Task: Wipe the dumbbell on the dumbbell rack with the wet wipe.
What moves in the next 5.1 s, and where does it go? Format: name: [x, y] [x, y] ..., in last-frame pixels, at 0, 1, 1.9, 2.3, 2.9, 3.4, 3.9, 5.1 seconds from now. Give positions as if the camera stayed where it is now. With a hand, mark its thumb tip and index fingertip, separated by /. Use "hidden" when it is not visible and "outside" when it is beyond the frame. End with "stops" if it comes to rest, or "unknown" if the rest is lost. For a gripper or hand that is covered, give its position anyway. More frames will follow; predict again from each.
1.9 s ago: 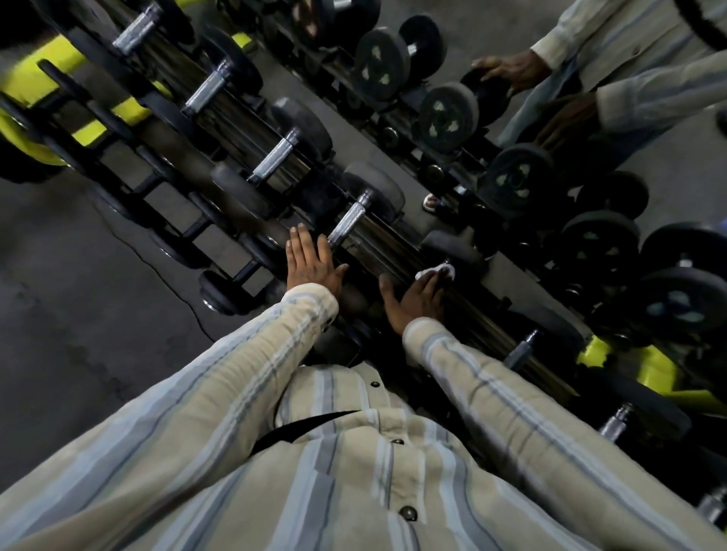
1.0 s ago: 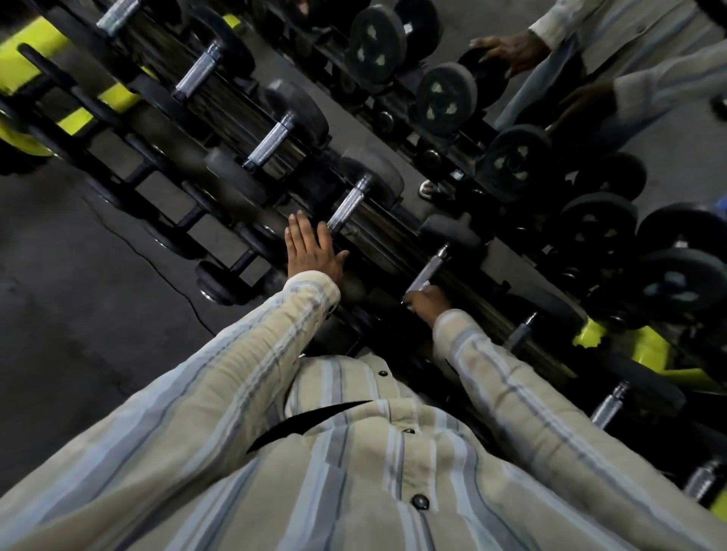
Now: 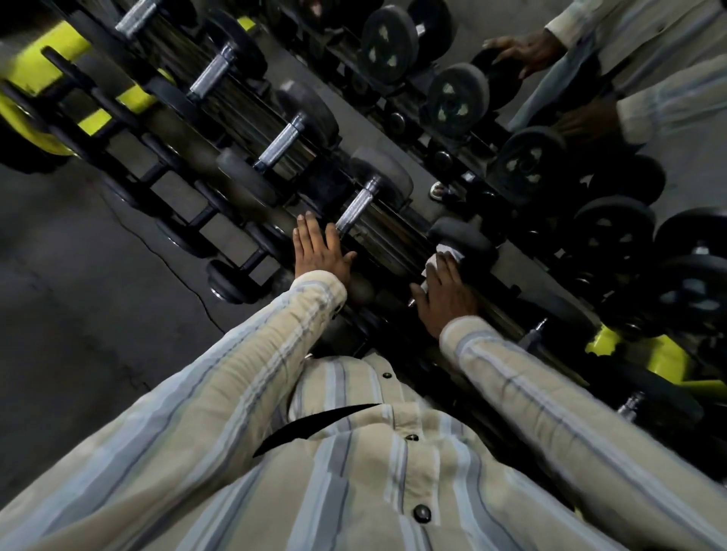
white wet wipe: [440, 260] [422, 284] [313, 229] [312, 198] [327, 202] [339, 205] [334, 212] [356, 184]
left hand: [351, 255]/[324, 228] [336, 256]/[321, 220] [258, 216]/[245, 181] [251, 182]/[235, 146] [262, 183]/[237, 149] [268, 192]/[237, 153] [270, 183]/[239, 153] [270, 184]/[241, 155]
right hand: [418, 284]/[434, 270] [425, 280]/[427, 279] [320, 225]/[313, 226] [317, 190]/[319, 190] [317, 231]/[345, 231] [316, 242]/[337, 228] [307, 215]/[341, 220] [308, 189]/[358, 189]

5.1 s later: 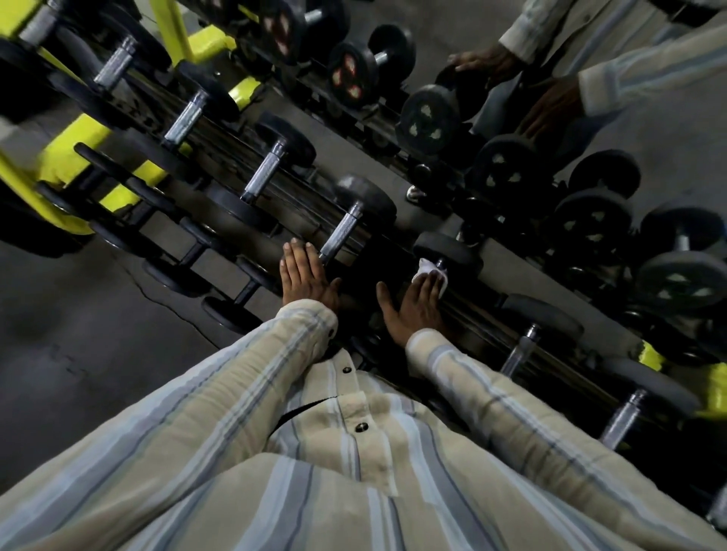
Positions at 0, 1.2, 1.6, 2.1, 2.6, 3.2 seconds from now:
white wet wipe: [429, 274] [422, 314] [412, 310] [409, 310] [410, 302] [429, 277]
right hand: [383, 286]/[428, 275] [428, 278]/[414, 301] [418, 309]/[429, 312] [398, 312]/[423, 308] [410, 322]/[399, 314] [379, 319]/[412, 311]

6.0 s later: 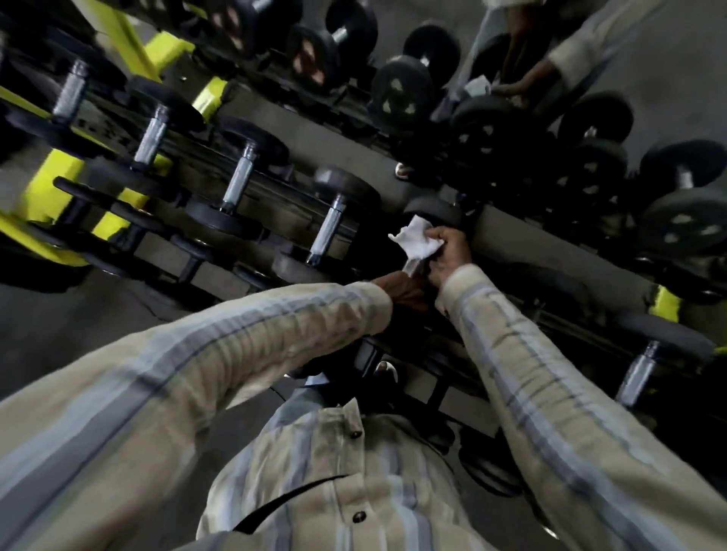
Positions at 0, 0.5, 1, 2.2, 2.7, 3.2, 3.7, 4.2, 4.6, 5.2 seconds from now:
white wet wipe: hidden [434, 250] [413, 278] [420, 268] [423, 262] [438, 249] [437, 247] [417, 294] [418, 284] [419, 277]

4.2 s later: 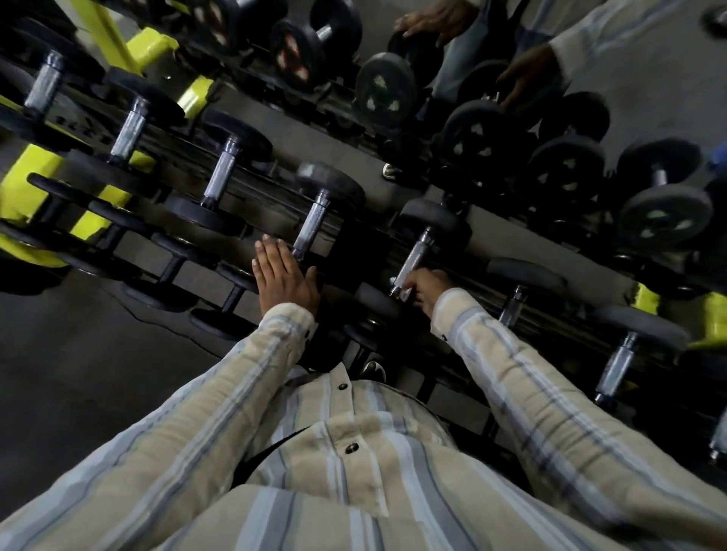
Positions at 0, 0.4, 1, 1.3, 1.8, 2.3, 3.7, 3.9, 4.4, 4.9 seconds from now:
white wet wipe: [401, 289] [402, 279] [403, 271] [390, 253] [290, 216] [291, 222] [294, 216] [300, 203] stops
left hand: [311, 269]/[277, 248] [311, 269]/[277, 247] [311, 271]/[279, 249] [311, 269]/[280, 250] [276, 247]/[244, 233] [220, 211]/[179, 194] [224, 211]/[198, 206] [222, 210]/[196, 206] [222, 215]/[196, 207] [224, 218]/[198, 208]
right hand: [399, 289]/[398, 287] [383, 287]/[407, 287] [394, 271]/[406, 271] [389, 242]/[391, 246] [296, 216]/[286, 215] [285, 253]/[292, 242] [271, 260]/[295, 247] [274, 239]/[303, 223] [261, 241]/[308, 214] [261, 197]/[309, 203]

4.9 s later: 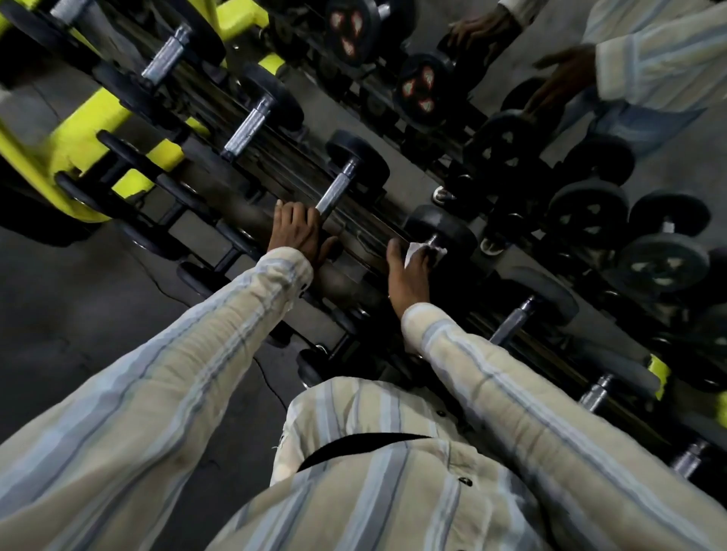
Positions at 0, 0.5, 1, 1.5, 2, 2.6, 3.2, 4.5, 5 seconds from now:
white wet wipe: [418, 252] [432, 261] [411, 280] [410, 286] [398, 289] [393, 280] [404, 258] [412, 295] [461, 299]
left hand: [331, 242]/[305, 226] [333, 243]/[307, 225] [332, 244]/[307, 224] [332, 243]/[307, 223] [332, 243]/[309, 222] [333, 242]/[309, 223] [332, 241]/[306, 222] [333, 245]/[311, 222] [427, 333]/[423, 322]
right hand: [389, 239]/[420, 247] [446, 234]/[430, 236] [413, 271]/[418, 270] [421, 244]/[411, 260] [392, 267]/[392, 286] [383, 317]/[389, 287] [369, 297]/[395, 281] [399, 294]/[409, 295] [464, 301]/[472, 295]

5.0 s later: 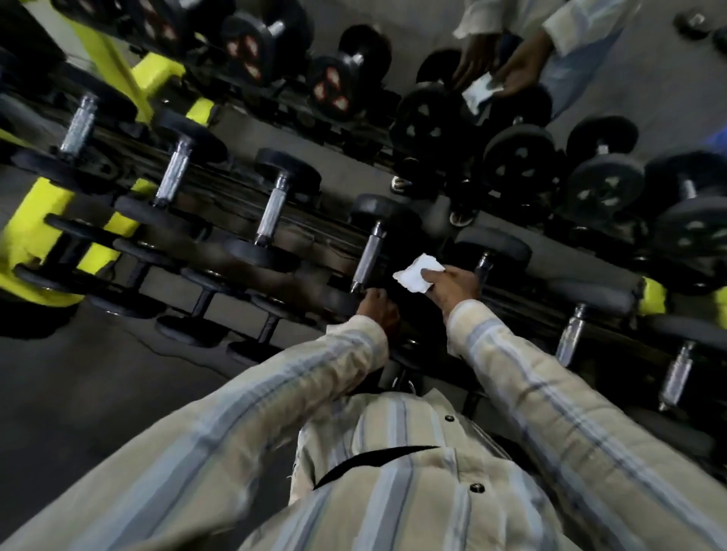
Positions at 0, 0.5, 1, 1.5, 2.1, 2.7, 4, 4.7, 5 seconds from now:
white wet wipe: [418, 274] [423, 275] [369, 234] [346, 223] [364, 226] [361, 260] [367, 266] [383, 266] [360, 259]
black dumbbell with chrome handle: [368, 258] [361, 252] [349, 250] [357, 247] [367, 254] stops
left hand: [398, 316]/[392, 306] [400, 307]/[396, 295] [345, 309]/[345, 312] [349, 291]/[356, 296] [368, 306]/[355, 276] [274, 250]/[227, 235] [275, 251]/[228, 234] [277, 256]/[229, 234] [285, 267]/[243, 239]
right hand: [421, 274]/[427, 267] [427, 278]/[426, 279] [375, 228]/[372, 227] [351, 216]/[352, 221] [372, 223]/[361, 220] [353, 274]/[371, 241] [362, 261]/[366, 263] [389, 272]/[385, 262] [368, 265]/[362, 256]

